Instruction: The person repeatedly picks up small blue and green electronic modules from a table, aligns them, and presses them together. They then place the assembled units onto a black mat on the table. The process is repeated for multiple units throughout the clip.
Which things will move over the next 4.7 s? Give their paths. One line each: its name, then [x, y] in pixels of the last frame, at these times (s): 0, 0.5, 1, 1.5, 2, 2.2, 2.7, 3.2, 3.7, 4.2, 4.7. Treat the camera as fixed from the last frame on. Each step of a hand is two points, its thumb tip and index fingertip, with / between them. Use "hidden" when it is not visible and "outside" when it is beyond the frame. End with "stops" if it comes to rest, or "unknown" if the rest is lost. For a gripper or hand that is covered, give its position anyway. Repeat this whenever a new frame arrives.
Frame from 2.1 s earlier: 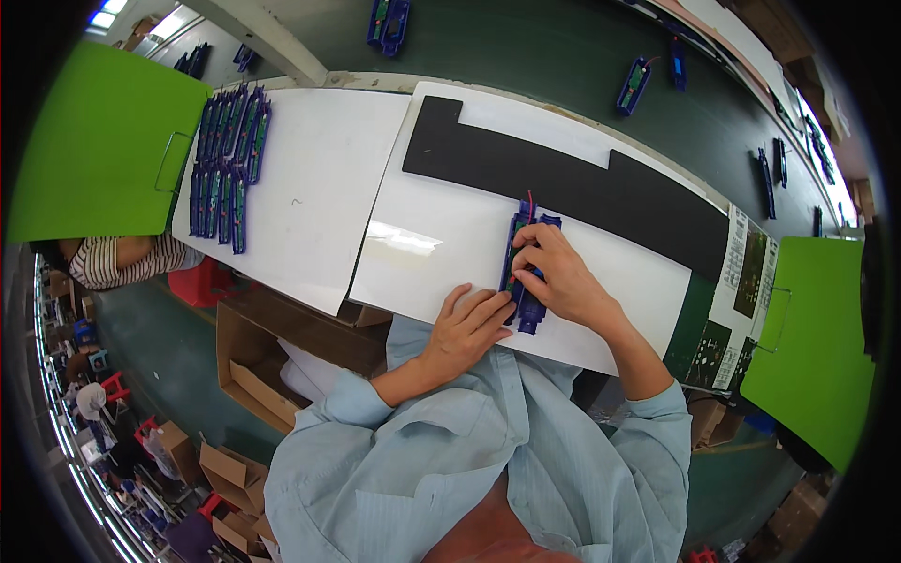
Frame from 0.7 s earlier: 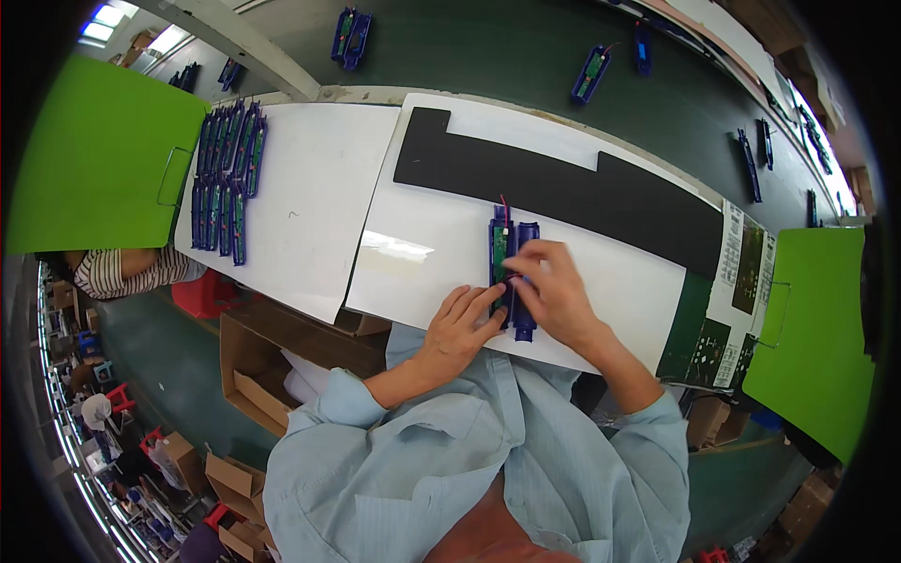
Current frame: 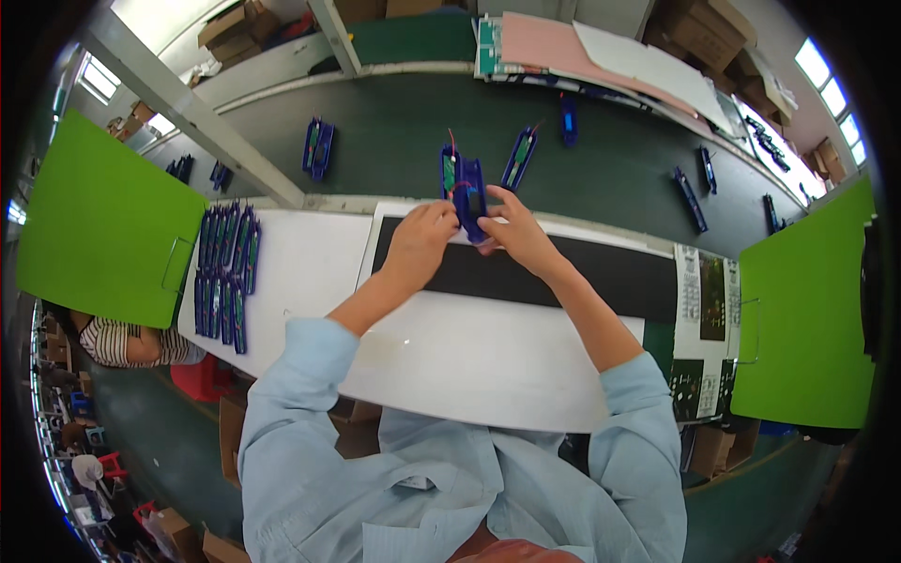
blue shell with green circuit board: [450, 177] [416, 134] stops
blue shell with battery: [474, 198] [436, 138] stops
blue shell with green circuit board: [520, 158] [509, 152] [476, 296] [459, 346] [459, 346] [459, 346] [462, 337] [463, 339] [461, 340] [458, 349] [459, 349]
blue shell with battery: [569, 120] [556, 125] [501, 305] [487, 351] stops
small black foam pad: hidden hidden hidden hidden [421, 227] [415, 226] [504, 362] [491, 368] [487, 367] hidden hidden
left hand: [450, 238]/[456, 223] [506, 195]/[509, 182] [480, 369]/[476, 358] [421, 264]/[412, 240] [427, 266]/[416, 241] [425, 265]/[415, 240] [485, 406]/[488, 387] [490, 410]/[492, 394] [489, 411]/[492, 394] [456, 342]/[460, 333] [467, 351]/[462, 345]
right hand: [480, 227]/[485, 194] [555, 153]/[563, 128] [499, 365]/[506, 342] [427, 227]/[427, 218] [416, 224]/[426, 218] [414, 225]/[422, 218] [510, 351]/[511, 348] [494, 358]/[498, 355] [489, 349]/[492, 331] [471, 344]/[473, 335] [475, 344]/[475, 339]

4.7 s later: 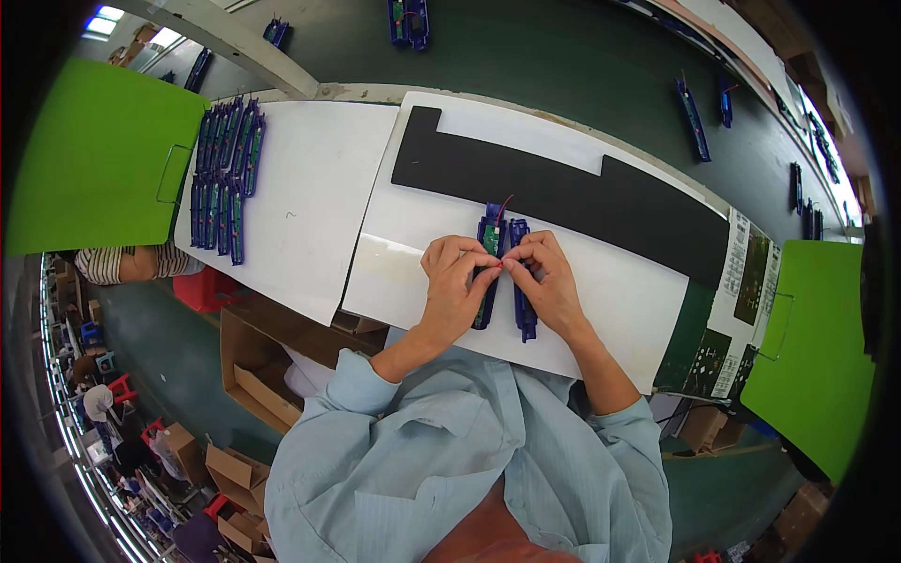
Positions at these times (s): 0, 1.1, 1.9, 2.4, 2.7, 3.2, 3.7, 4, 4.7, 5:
blue shell with green circuit board: [487, 267] [487, 270] [487, 270] [486, 269] [487, 263] [513, 65] [471, 34] stops
blue shell with battery: [522, 279] [511, 284] [508, 287] [512, 287] [517, 288] [544, 92] [494, 44] stops
blue shell with green circuit board: [691, 120] [691, 120] [691, 120] [691, 120] [691, 120] [691, 120] [621, 73] [615, 93] [504, 270] [504, 270]
blue shell with battery: [724, 104] [724, 104] [724, 104] [724, 104] [724, 104] [724, 104] [672, 60] [655, 85] [533, 263] [533, 263]
left hand: [497, 272]/[493, 265] [486, 299]/[487, 287] [490, 339]/[494, 316] [489, 336]/[494, 313] [486, 334]/[492, 313] [513, 127]/[516, 114] [634, 141]/[642, 119] [611, 154]/[613, 146] [449, 169]/[440, 141] [453, 162]/[433, 132]
right hand: [508, 266]/[508, 259] [494, 280]/[494, 276] [498, 281]/[500, 281] [499, 289]/[495, 281] [512, 323]/[526, 263] [544, 117]/[546, 84] [659, 89]/[670, 76] [637, 122]/[643, 107] [494, 140]/[490, 129] [451, 117]/[456, 109]

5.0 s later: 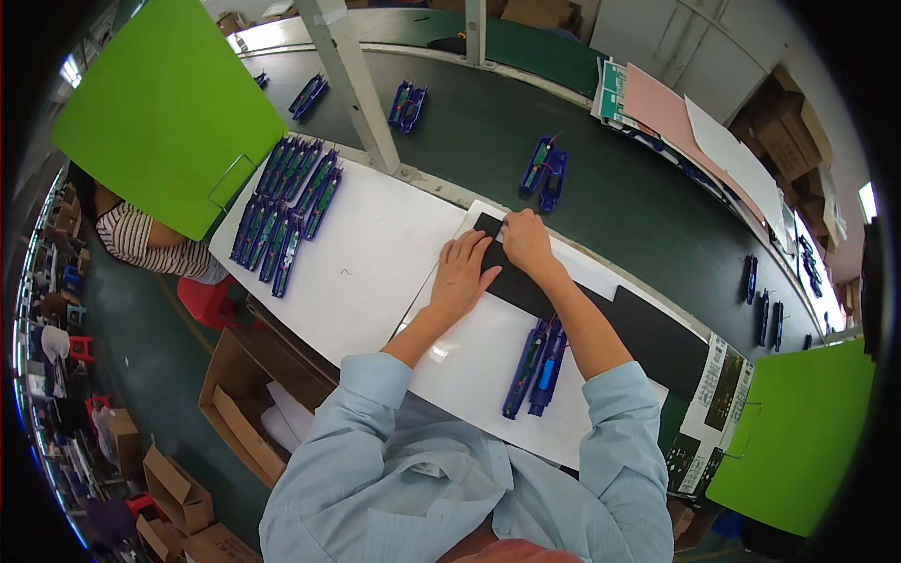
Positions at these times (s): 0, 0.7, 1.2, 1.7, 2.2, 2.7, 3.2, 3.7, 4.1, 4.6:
blue shell with battery: [548, 366] [548, 366] [550, 358] [551, 359] [546, 361] [540, 366] [540, 371] [540, 375] [536, 382] [539, 386]
small black foam pad: hidden [490, 226] [563, 384] [550, 382] [544, 373] [535, 384] [536, 387] hidden hidden hidden
left hand: [499, 270]/[489, 240] [499, 268]/[495, 239] [526, 427]/[542, 409] [524, 424]/[541, 410] [526, 419]/[538, 409] [534, 370]/[547, 358] [529, 357]/[530, 350] [506, 386]/[512, 376] [508, 387]/[513, 381] [505, 424]/[515, 407]
right hand: [503, 230]/[508, 223] [495, 229]/[504, 214] [573, 378]/[579, 364] [556, 371]/[561, 359] [576, 355]/[585, 341] [547, 348]/[548, 343] [539, 359]/[540, 353] [535, 372]/[537, 367] [524, 381]/[524, 371] [524, 380]/[526, 379]

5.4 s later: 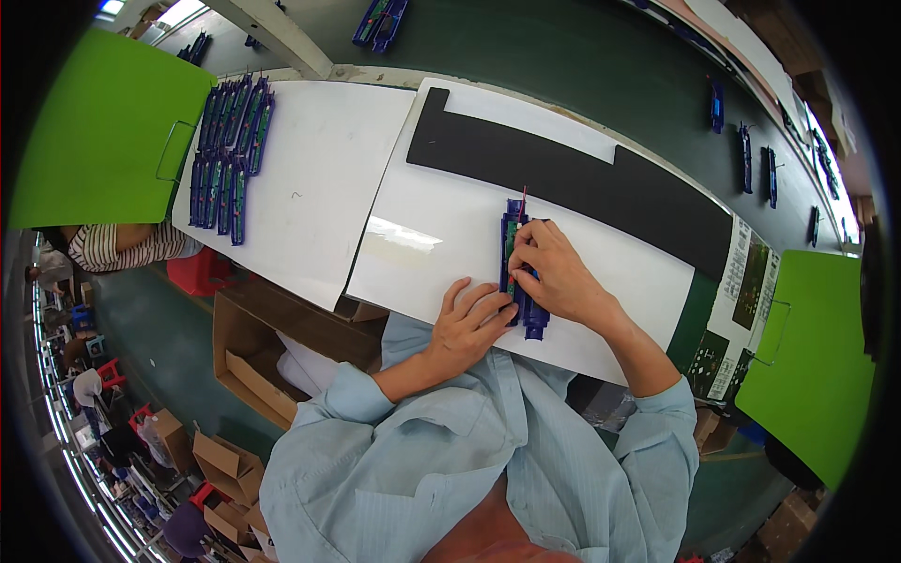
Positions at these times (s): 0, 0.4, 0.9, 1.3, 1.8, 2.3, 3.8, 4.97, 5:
blue shell with green circuit board: [512, 259] [514, 253] [511, 251] [512, 253] [518, 251] [576, 67] [463, 36] stops
blue shell with battery: [538, 279] [538, 272] [532, 269] [533, 272] [540, 288] [583, 110] [486, 43] stops
blue shell with green circuit board: [745, 158] [745, 158] [745, 158] [745, 158] [745, 158] [745, 158] [538, 249] [496, 271] [496, 271]
blue shell with battery: [715, 106] [715, 106] [715, 106] [715, 106] [715, 106] [715, 106] [553, 218] [523, 281] [523, 281]
left hand: [506, 331]/[512, 310] [506, 331]/[513, 311] [508, 330]/[514, 310] [508, 329]/[512, 310] [495, 323]/[511, 303] [541, 127]/[551, 119] [521, 222]/[512, 191] [450, 142]/[448, 120] [450, 142]/[448, 119]
right hand: [518, 274]/[520, 270] [519, 274]/[522, 271] [521, 275]/[524, 271] [519, 281]/[520, 278] [526, 322]/[542, 264] [567, 131]/[568, 100] [538, 261]/[557, 227] [442, 99]/[453, 94] [440, 98]/[451, 93]

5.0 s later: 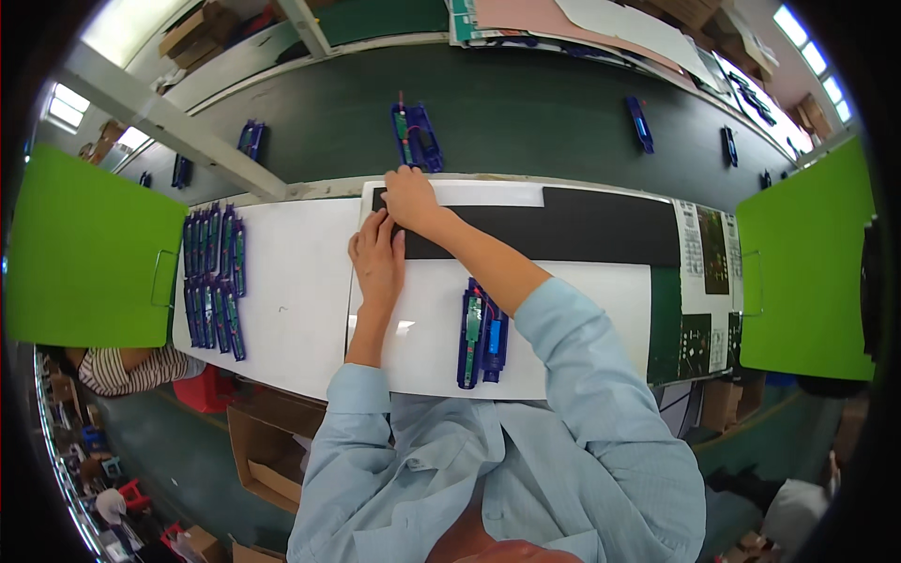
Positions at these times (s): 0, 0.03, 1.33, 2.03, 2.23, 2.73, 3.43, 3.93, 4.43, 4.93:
small black foam pad: [383, 197] [386, 198] [502, 345] [500, 343] [498, 343] hidden hidden hidden hidden hidden
left hand: [401, 234]/[394, 214] [401, 234]/[394, 214] [498, 388]/[506, 373] [493, 388]/[502, 374] [490, 388]/[499, 373] [468, 317]/[469, 307] [473, 333]/[466, 326] [468, 354]/[468, 343] [482, 391]/[479, 370] [484, 392]/[479, 372]
right hand: [386, 196]/[395, 188] [385, 195]/[393, 188] [506, 331]/[510, 326] [495, 305]/[504, 298] [489, 309]/[497, 305] [492, 324]/[498, 319] [481, 326]/[481, 320] [474, 342]/[473, 336] [479, 341]/[481, 340] [478, 341]/[481, 340]

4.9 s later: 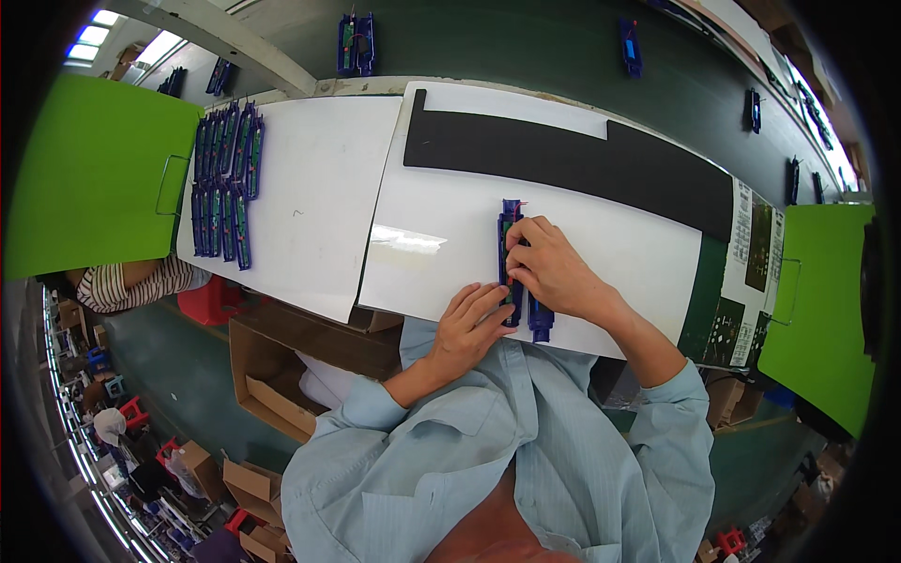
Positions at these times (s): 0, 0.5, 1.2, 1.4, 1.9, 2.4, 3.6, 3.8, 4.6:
blue shell with green circuit board: [510, 262] [510, 257] [513, 258] [516, 258] [519, 258] [525, 35] [432, 2] stops
blue shell with battery: [541, 281] [538, 280] [539, 284] [539, 284] [542, 281] [542, 67] [455, 10] stops
blue shell with battery: [629, 46] [629, 46] [629, 46] [629, 46] [629, 46] [629, 46] [545, 245] [535, 262] [537, 265]
blue shell with green circuit board: [255, 158] [255, 158] [255, 158] [255, 158] [255, 158] [255, 158] [250, 161] [328, 162] [504, 252]
left hand: [509, 330]/[509, 307] [507, 332]/[510, 307] [502, 332]/[506, 307] [496, 330]/[504, 306] [494, 330]/[501, 309] [497, 95]/[498, 82] [262, 183]/[254, 179] [342, 208]/[336, 208] [459, 142]/[451, 122]
right hand: [513, 273]/[517, 273] [514, 279]/[514, 275] [564, 268]/[571, 236] [566, 295]/[576, 261] [530, 322]/[547, 279] [523, 88]/[525, 80] [555, 275]/[551, 209] [535, 294]/[542, 240] [500, 109]/[497, 102]

